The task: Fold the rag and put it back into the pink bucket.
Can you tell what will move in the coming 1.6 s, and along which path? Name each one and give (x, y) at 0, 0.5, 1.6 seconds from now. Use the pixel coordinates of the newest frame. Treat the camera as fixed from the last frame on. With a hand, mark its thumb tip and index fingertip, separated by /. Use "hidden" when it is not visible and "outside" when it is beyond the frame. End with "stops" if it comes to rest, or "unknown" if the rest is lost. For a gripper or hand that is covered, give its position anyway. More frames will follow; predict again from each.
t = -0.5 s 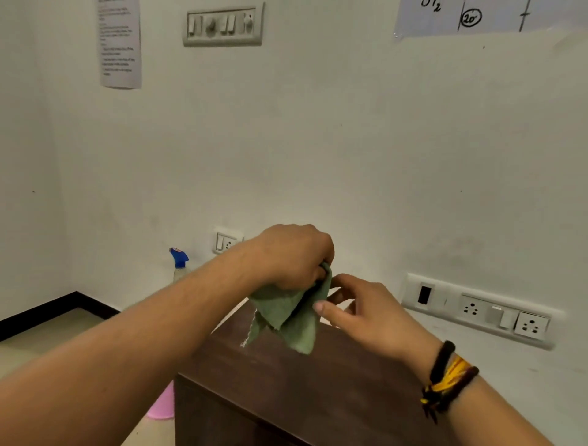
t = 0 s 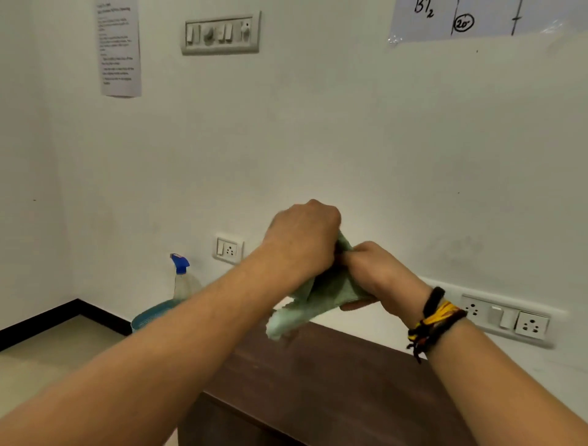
green rag: (317, 290) (312, 259) (179, 293)
left hand: (325, 233)/(318, 237) (319, 249)/(314, 217) (165, 289)/(166, 284)
right hand: (339, 265)/(333, 277) (322, 241)/(313, 234) (186, 279)/(184, 268)

